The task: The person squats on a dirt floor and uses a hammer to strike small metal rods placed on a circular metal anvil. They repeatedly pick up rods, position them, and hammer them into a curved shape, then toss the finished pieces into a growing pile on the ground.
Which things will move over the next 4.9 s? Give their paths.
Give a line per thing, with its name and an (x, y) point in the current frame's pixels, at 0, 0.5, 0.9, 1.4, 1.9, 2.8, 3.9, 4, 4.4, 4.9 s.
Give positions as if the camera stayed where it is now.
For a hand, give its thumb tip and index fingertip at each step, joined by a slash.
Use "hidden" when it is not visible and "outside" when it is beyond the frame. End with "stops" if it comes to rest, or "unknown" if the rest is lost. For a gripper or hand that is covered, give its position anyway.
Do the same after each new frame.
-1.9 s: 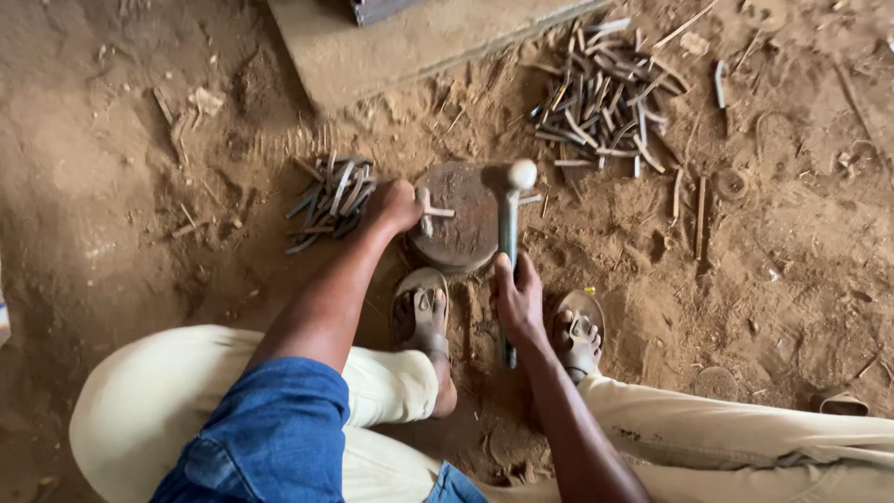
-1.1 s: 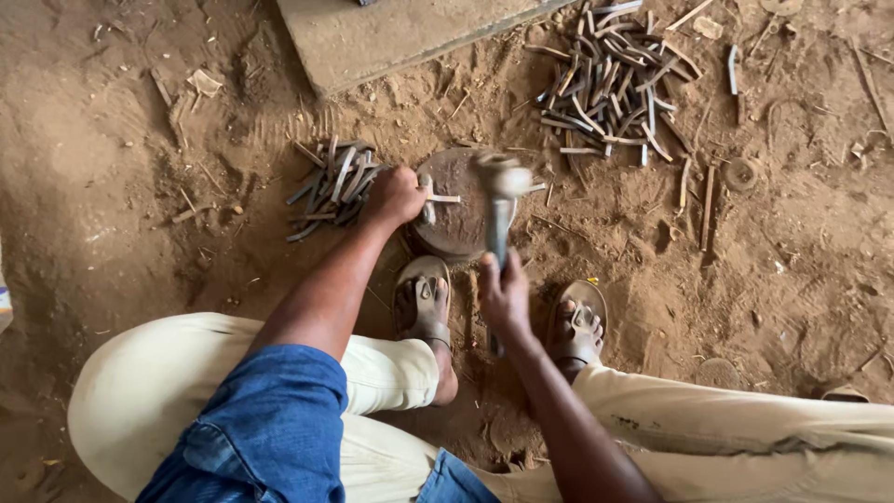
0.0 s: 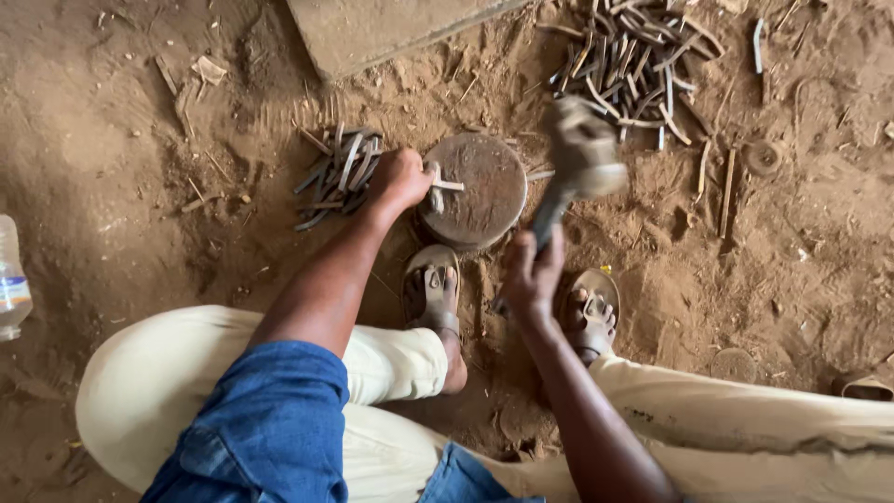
metal-handled hammer: (555, 200) (505, 229) (509, 230) (509, 229) (513, 226) (534, 222) (503, 237) (514, 229) (523, 223) (536, 219)
curved tan metal rod: (446, 184) (448, 180) (453, 183) (452, 186) (460, 185) (471, 186) (462, 181) (468, 185) (467, 183) (459, 180)
left hand: (436, 168)/(418, 176) (443, 166)/(424, 179) (441, 182)/(433, 192) (448, 171)/(429, 179) (451, 174)/(438, 189) (454, 181)/(444, 192) (458, 176)/(446, 182) (458, 177)/(445, 180) (456, 179)/(447, 184) (452, 178)/(444, 174)
right hand: (526, 236)/(522, 235) (499, 248)/(503, 254) (500, 249)/(500, 260) (500, 251)/(497, 261) (504, 249)/(501, 258) (514, 240)/(514, 247) (494, 260)/(495, 265) (505, 249)/(503, 262) (515, 242)/(509, 259) (524, 239)/(522, 255)

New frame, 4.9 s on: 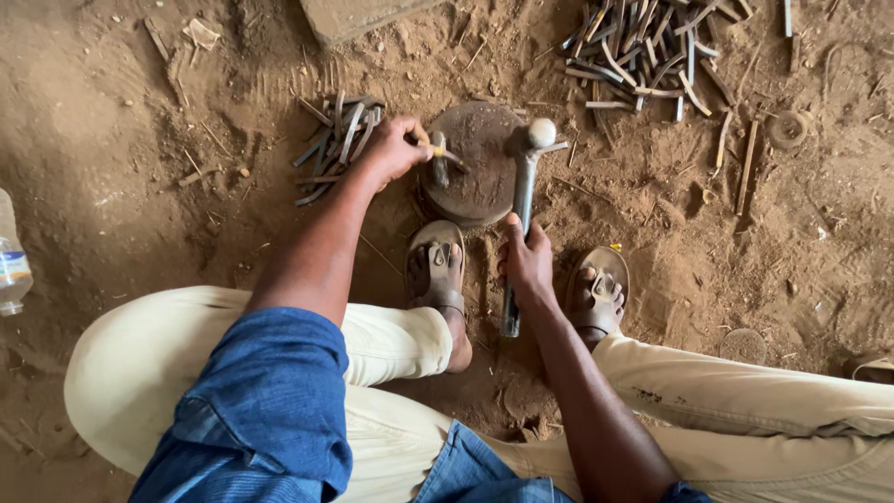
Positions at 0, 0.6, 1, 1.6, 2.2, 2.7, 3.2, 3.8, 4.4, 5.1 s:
metal-handled hammer: (524, 196) (523, 197) (523, 192) (510, 186) (509, 199) (507, 194) (502, 189) (508, 188) (502, 185) (497, 194)
curved tan metal rod: (443, 154) (439, 155) (443, 153) (451, 155) (445, 153) (455, 148) (444, 144) (454, 147) (422, 142) (399, 115)
left hand: (436, 152)/(427, 147) (421, 119)/(410, 143) (431, 154)/(424, 163) (432, 156)/(424, 163) (434, 154)/(424, 166) (441, 147)/(428, 163) (439, 143)/(428, 157) (439, 148)/(427, 157) (407, 136)/(405, 159) (385, 117)/(382, 126)
right hand: (511, 217)/(508, 235) (511, 216)/(511, 234) (513, 211)/(508, 231) (501, 209)/(492, 224) (500, 218)/(495, 237) (497, 212)/(494, 230) (496, 214)/(497, 225) (502, 206)/(495, 224) (507, 222)/(521, 207) (501, 220)/(519, 216)

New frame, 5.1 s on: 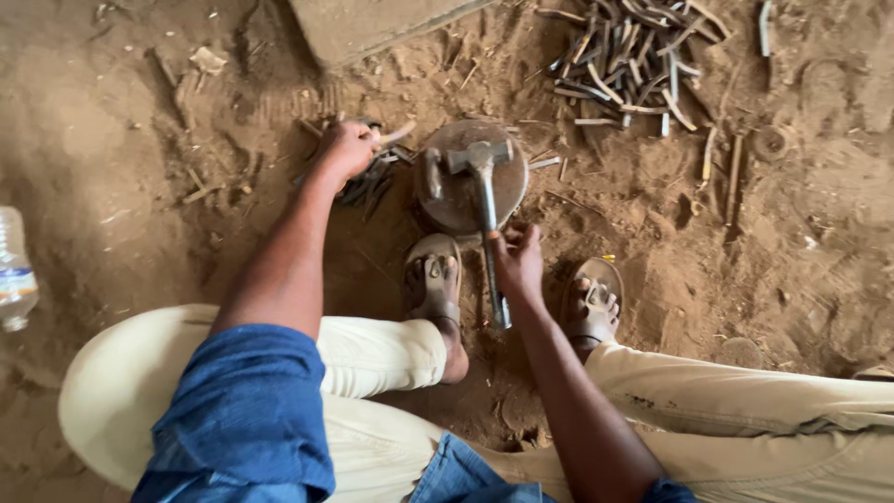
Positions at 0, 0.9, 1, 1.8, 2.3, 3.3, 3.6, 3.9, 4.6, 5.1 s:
blue-grey metal rod: hidden hidden hidden hidden hidden (424, 137) (453, 169) stops
rusty brown metal rod: hidden hidden hidden hidden hidden (492, 113) (495, 128) (480, 125) (479, 132) (474, 137)
left hand: (380, 137)/(378, 146) (347, 154)/(324, 123) (354, 146)/(337, 108) unknown
right hand: (494, 235)/(512, 231) (519, 199)/(532, 196) (525, 193)/(534, 194) (591, 101)/(600, 79) (586, 87)/(588, 92) (486, 153)/(487, 134) (491, 167)/(492, 143) (476, 180)/(485, 162) (478, 178)/(482, 163) (476, 183)/(478, 164)

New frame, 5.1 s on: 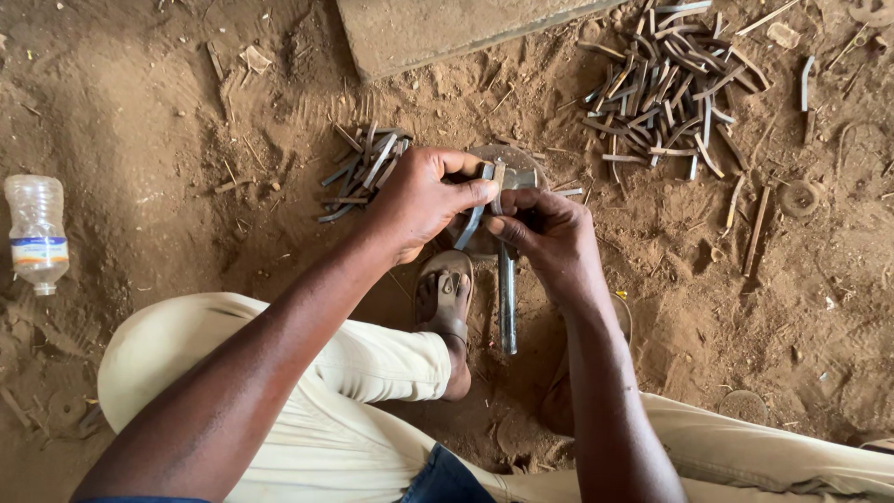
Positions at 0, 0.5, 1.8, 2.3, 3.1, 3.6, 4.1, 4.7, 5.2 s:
metal-handled hammer: (506, 257) (506, 257) (506, 257) (506, 257) (506, 257) (504, 237) (512, 230) (505, 237) (523, 222)
blue-grey metal rod: (476, 214) (466, 213) (452, 196) (387, 149) (457, 194) (453, 180) (445, 186) (464, 188) (466, 188)
rusty brown metal rod: (497, 193) (487, 199) (467, 184) (574, 192) (576, 236) (623, 156) stops
left hand: (495, 188)/(499, 185) (480, 178)/(482, 176) (461, 168)/(463, 165) (396, 129)/(394, 123) (478, 174)/(471, 175) (463, 152)/(439, 155) (457, 166)/(433, 176) (463, 168)/(442, 184) (458, 172)/(436, 202)
right hand: (495, 225)/(499, 208) (510, 206)/(505, 192) (480, 211)/(478, 201) (574, 180)/(580, 165) (561, 238)/(552, 244) (496, 260)/(498, 266) (499, 247)/(510, 237) (495, 257)/(505, 247) (512, 249)/(525, 233)

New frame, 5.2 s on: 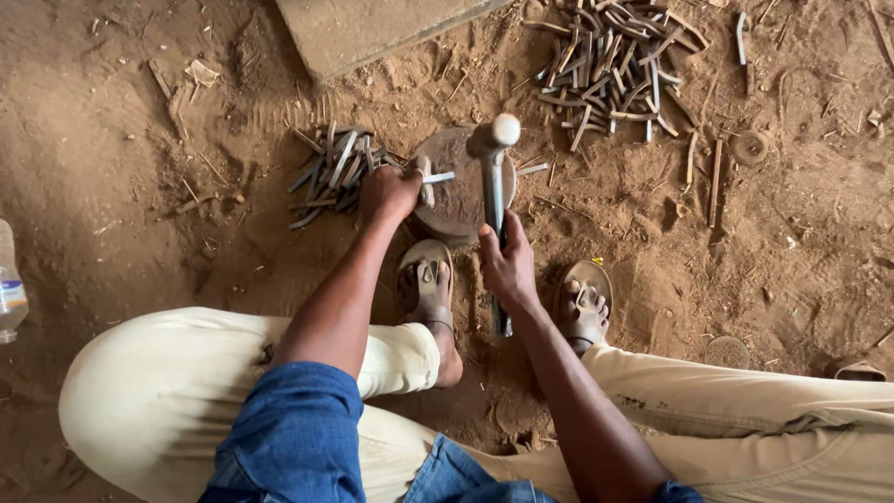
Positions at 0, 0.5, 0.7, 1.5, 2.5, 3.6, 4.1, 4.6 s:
metal-handled hammer: (493, 198) (504, 179) (548, 179) (486, 209) (490, 212) (485, 210) (475, 176) (475, 176)
blue-grey metal rod: (434, 177) (435, 178) (436, 178) (431, 177) (363, 157) hidden hidden hidden
left hand: (424, 163)/(407, 195) (422, 164)/(413, 186) (421, 162)/(412, 185) (417, 168)/(406, 180) (343, 144)/(342, 161) (352, 81)/(346, 91) unknown
right hand: (487, 230)/(498, 214) (500, 217)/(508, 199) (512, 216)/(521, 200) (475, 232)/(485, 223) (481, 235)/(490, 241) (490, 219)/(493, 218) (566, 134)/(578, 141) (554, 135)/(548, 142)

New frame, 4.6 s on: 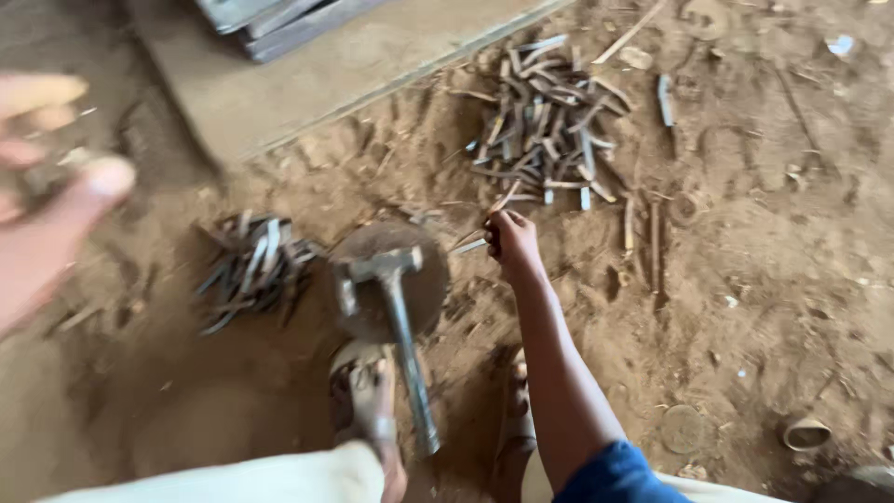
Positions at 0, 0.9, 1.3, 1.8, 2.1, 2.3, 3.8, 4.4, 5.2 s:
metal-handled hammer: (401, 328) (401, 328) (401, 328) (402, 308) (422, 290) (442, 299) (423, 301) (437, 302) (429, 297)
rusty brown metal rod: (504, 200) (321, 299) (336, 278) (300, 256) (339, 268) (356, 268) (367, 267) stops
right hand: (491, 211)/(486, 217) (311, 312)/(300, 299) (328, 307)/(314, 289) (393, 347)/(424, 326) (418, 324)/(417, 326) (432, 322)/(426, 332) (417, 330)/(430, 315) (431, 330)/(435, 334) (428, 324)/(437, 313)

